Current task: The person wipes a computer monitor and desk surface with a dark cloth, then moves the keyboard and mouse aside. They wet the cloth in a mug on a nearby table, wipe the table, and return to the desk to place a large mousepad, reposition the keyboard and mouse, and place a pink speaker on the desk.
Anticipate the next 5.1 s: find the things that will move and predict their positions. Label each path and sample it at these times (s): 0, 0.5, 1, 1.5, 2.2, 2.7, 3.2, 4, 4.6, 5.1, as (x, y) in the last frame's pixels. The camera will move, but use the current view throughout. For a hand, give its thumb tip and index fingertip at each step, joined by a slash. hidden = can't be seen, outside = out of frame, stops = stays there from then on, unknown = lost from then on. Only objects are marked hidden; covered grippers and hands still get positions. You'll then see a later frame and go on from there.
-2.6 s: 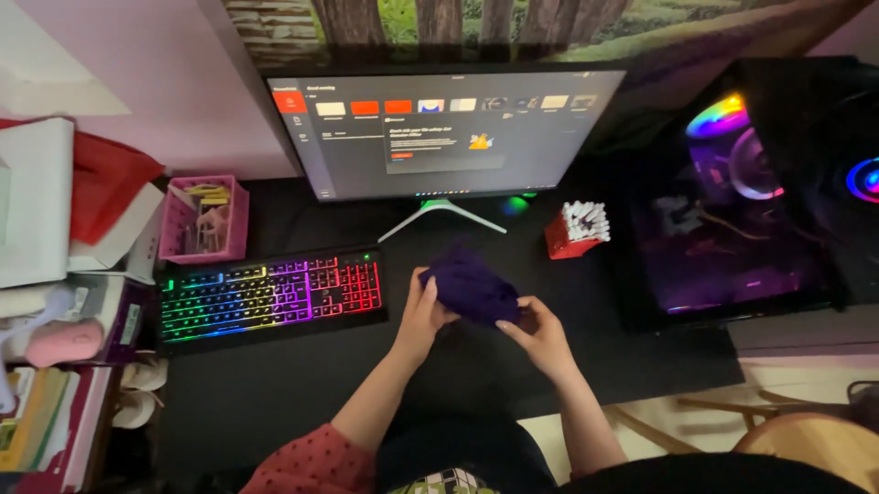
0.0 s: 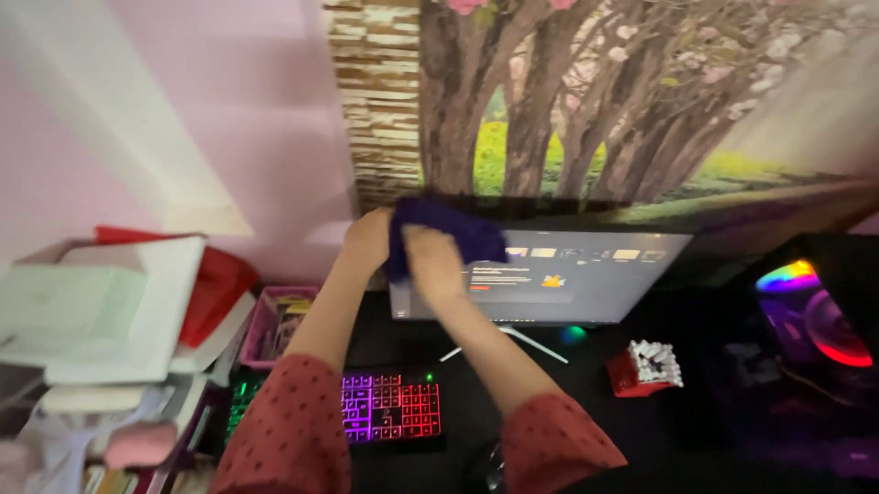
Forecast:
dark purple cloth: (446, 231) (595, 237) (605, 238) (442, 236) (635, 239) (430, 227) (474, 214) (448, 306) (439, 281) (462, 267)
left hand: (398, 234)/(399, 214) (395, 234)/(386, 215) (399, 237)/(389, 218) (391, 238)/(384, 220) (398, 240)/(383, 199) (383, 266)/(374, 219) (364, 232)/(383, 206) (416, 211)/(401, 237) stops
right hand: (422, 244)/(417, 226) (582, 230)/(576, 223) (562, 246)/(559, 225) (473, 244)/(466, 235) (615, 244)/(619, 219) (395, 244)/(395, 218) (489, 240)/(497, 213) (431, 316)/(414, 308) (414, 293)/(399, 280) (448, 276)/(428, 259)

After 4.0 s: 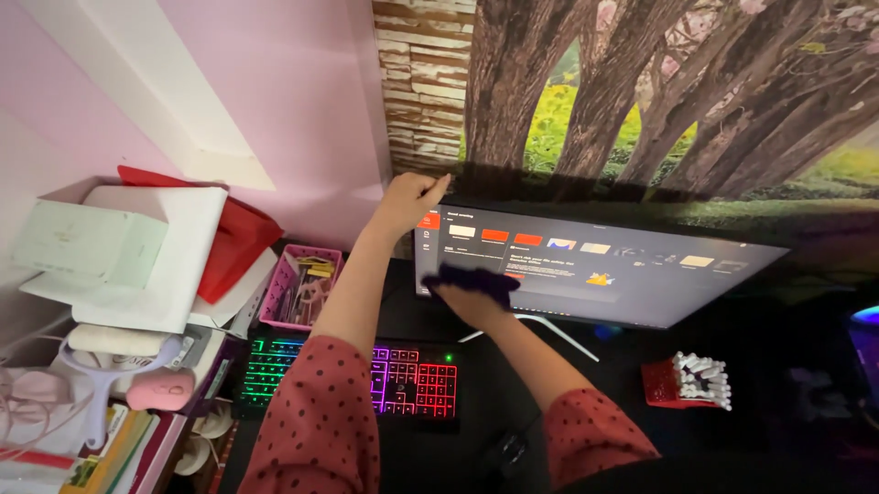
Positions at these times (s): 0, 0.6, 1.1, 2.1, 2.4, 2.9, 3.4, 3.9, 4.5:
dark purple cloth: (474, 284) (467, 259) (494, 248) (525, 238) (509, 304) (481, 260) (555, 306) (506, 254) (662, 269)
left hand: (449, 182)/(429, 210) (448, 180)/(428, 212) (447, 181)/(428, 211) (449, 185)/(428, 212) (445, 186)/(426, 213) (445, 186)/(423, 213) (439, 189)/(428, 211) (519, 193)/(493, 211) (532, 204)/(500, 221)
right hand: (455, 293)/(438, 282) (439, 269)/(423, 254) (477, 256)/(457, 235) (503, 243)/(485, 227) (494, 320)/(473, 307) (463, 269)/(451, 249) (543, 300)/(539, 298) (505, 259)/(504, 266) (645, 275)/(682, 245)

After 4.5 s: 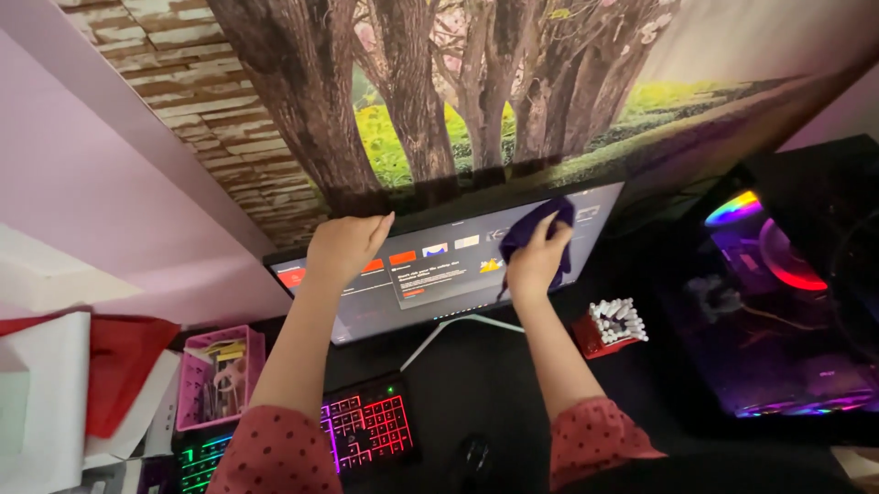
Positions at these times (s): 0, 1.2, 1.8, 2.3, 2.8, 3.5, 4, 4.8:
dark purple cloth: (538, 237) (447, 279) (583, 229) (542, 278) (556, 271) (402, 316) (484, 324) (489, 324)
right hand: (528, 247)/(546, 210) (434, 275)/(434, 275) (540, 215)/(574, 192) (516, 277)/(512, 282) (530, 272)/(527, 277) (404, 294)/(401, 305) (513, 310)/(482, 306) (520, 301)/(499, 297)

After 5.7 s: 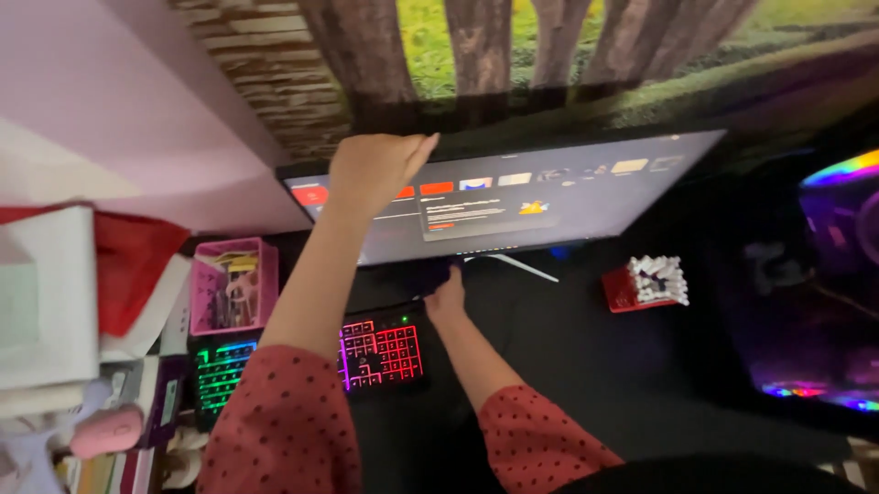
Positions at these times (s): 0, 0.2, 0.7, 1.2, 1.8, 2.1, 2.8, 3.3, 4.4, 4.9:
dark purple cloth: (426, 279) (401, 282) (428, 321) (414, 184) (574, 176) (489, 310) (483, 274) (469, 283) (501, 286) (560, 304)
left hand: (432, 143)/(408, 165) (440, 141)/(418, 161) (370, 141)/(367, 136) (318, 197)/(311, 169) (313, 213)/(304, 195) (397, 308)/(390, 295) (443, 306)/(423, 289) (449, 316)/(426, 291) (439, 318)/(421, 293) (434, 317)/(417, 292)
right hand: (450, 254)/(440, 257) (419, 261)/(408, 265) (441, 281)/(435, 282) (388, 202)/(376, 169) (575, 213)/(578, 173) (502, 275)/(504, 266) (480, 279)/(471, 270) (474, 292)/(465, 287) (489, 292)/(480, 278) (545, 316)/(554, 295)

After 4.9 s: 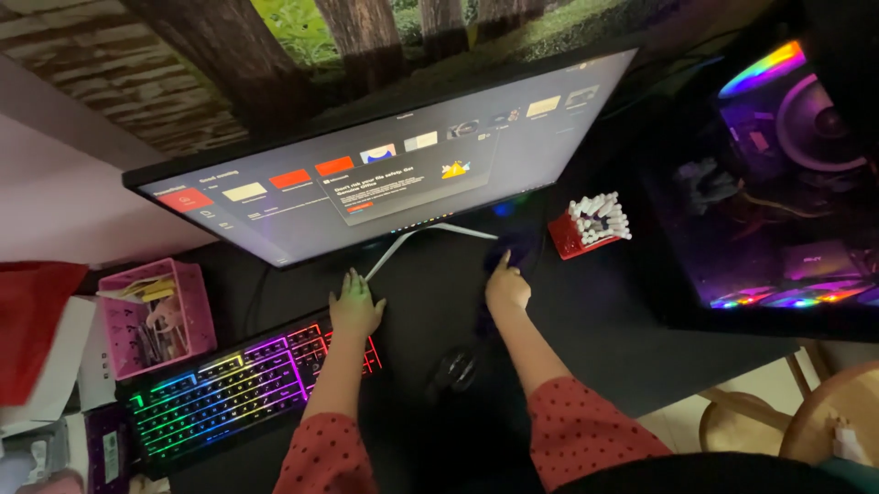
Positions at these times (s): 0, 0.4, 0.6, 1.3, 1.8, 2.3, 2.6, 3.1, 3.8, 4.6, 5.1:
dark purple cloth: (508, 261) (424, 251) (473, 242) (522, 276) (575, 353) (523, 267) (608, 338) (553, 294) (610, 346) (755, 327) (590, 400)
black computer mouse: (452, 372) (452, 372) (452, 372) (452, 372) (461, 370) (431, 332) (431, 320) (426, 331) stops
left hand: (384, 300)/(362, 279) (385, 300)/(363, 277) (384, 301)/(363, 278) (389, 304)/(365, 278) (474, 388)/(454, 343) (455, 343)/(411, 316) (453, 326)/(414, 301) (487, 441)/(494, 402) (491, 439)/(474, 402) (513, 471)/(505, 428) outside/(547, 464)
right hand: (496, 276)/(502, 253) (427, 257)/(411, 236) (481, 259)/(471, 232) (538, 281)/(530, 265) (571, 371)/(568, 339) (505, 278)/(509, 247) (598, 372)/(603, 343) (554, 304)/(555, 278) (587, 382)/(588, 364) (769, 338)/(775, 314) (597, 412)/(579, 400)

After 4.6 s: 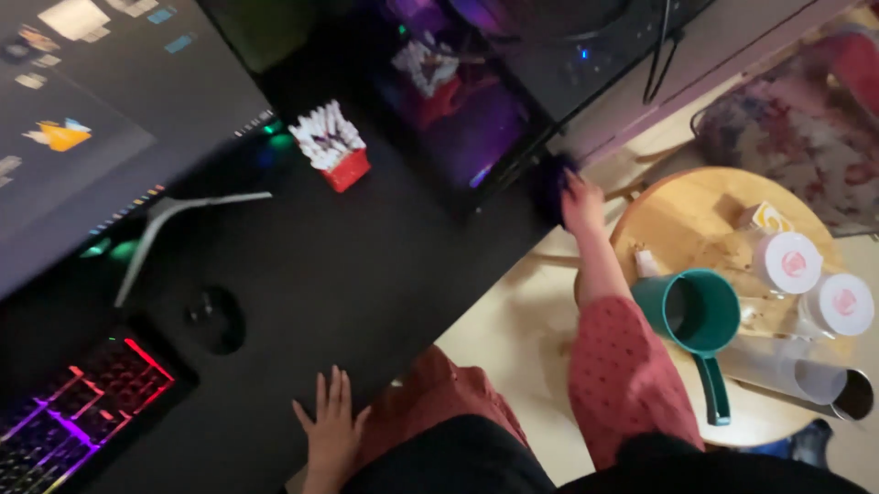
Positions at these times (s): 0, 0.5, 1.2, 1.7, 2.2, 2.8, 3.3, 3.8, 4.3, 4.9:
dark purple cloth: (554, 187) (423, 314) (411, 310) outside (334, 279) outside (278, 369) outside outside (256, 461)
black computer mouse: (216, 318) (216, 318) (216, 318) (216, 318) (216, 318) (216, 318) (216, 318) (216, 318) (209, 321) (433, 227)
left hand: (371, 410)/(346, 374) (408, 432)/(402, 389) outside outside outside outside outside outside outside (254, 469)/(239, 460)
right hand: (566, 192)/(565, 167) (431, 323)/(416, 318) (403, 324)/(400, 310) outside (350, 299)/(327, 286) outside (292, 385)/(279, 360) outside (206, 337)/(206, 294) (431, 234)/(427, 204)

